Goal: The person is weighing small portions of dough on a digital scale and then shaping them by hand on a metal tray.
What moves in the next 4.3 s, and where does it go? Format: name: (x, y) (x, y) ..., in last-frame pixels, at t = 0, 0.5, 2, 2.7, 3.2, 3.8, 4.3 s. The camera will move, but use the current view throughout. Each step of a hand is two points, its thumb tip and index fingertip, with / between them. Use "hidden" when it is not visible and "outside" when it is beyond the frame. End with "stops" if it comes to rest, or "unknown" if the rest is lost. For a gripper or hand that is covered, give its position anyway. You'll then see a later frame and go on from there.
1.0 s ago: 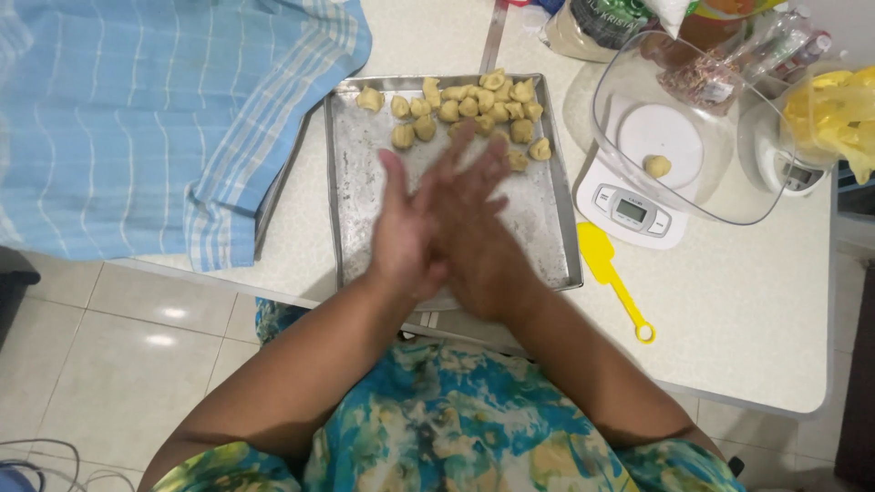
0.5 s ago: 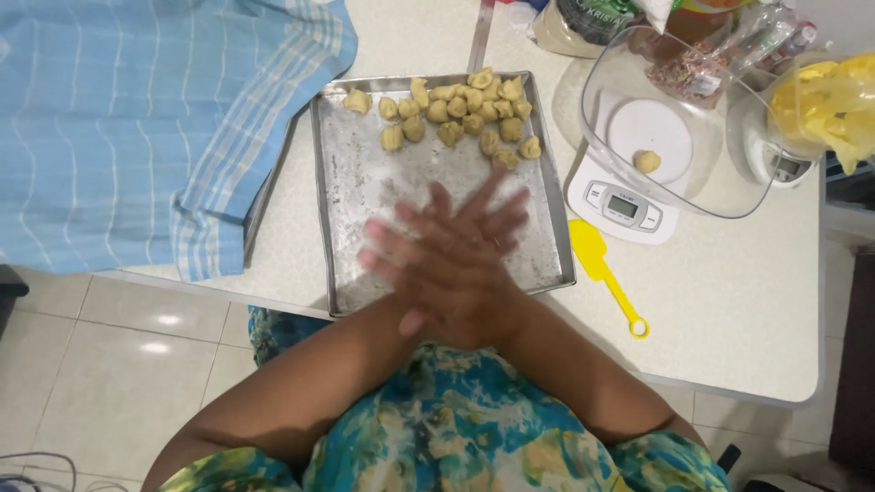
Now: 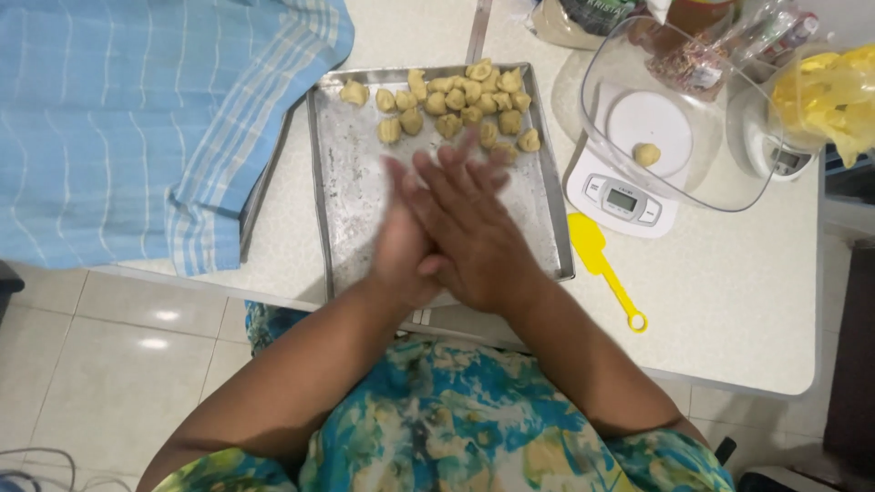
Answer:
rolled dough ball: hidden hidden (723, 119) (662, 138) stops
left hand: (413, 216)/(433, 154) (377, 170)/(459, 127) (413, 214)/(376, 171) (406, 221)/(395, 188) (413, 209)/(382, 165) (405, 218)/(383, 171) (406, 226)/(386, 178)
right hand: (424, 281)/(401, 190) (403, 321)/(371, 236) (702, 119)/(717, 93) (525, 189)/(520, 175) (516, 196)/(514, 175) stops

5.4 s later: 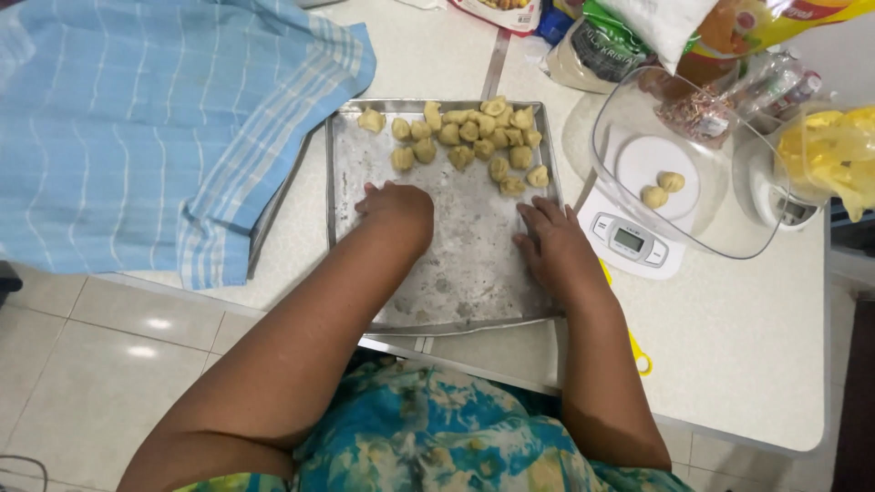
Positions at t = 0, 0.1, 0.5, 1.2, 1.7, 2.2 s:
left hand: (405, 247)/(404, 202) (404, 246)/(402, 202) (400, 245)/(402, 211) (462, 139)/(472, 122) (432, 130)/(524, 118) (448, 168)/(513, 147)
right hand: (518, 235)/(520, 205) (516, 234)/(518, 206) (518, 230)/(520, 205) (504, 193)/(513, 173) (441, 223)/(428, 162) (464, 202)/(456, 127)

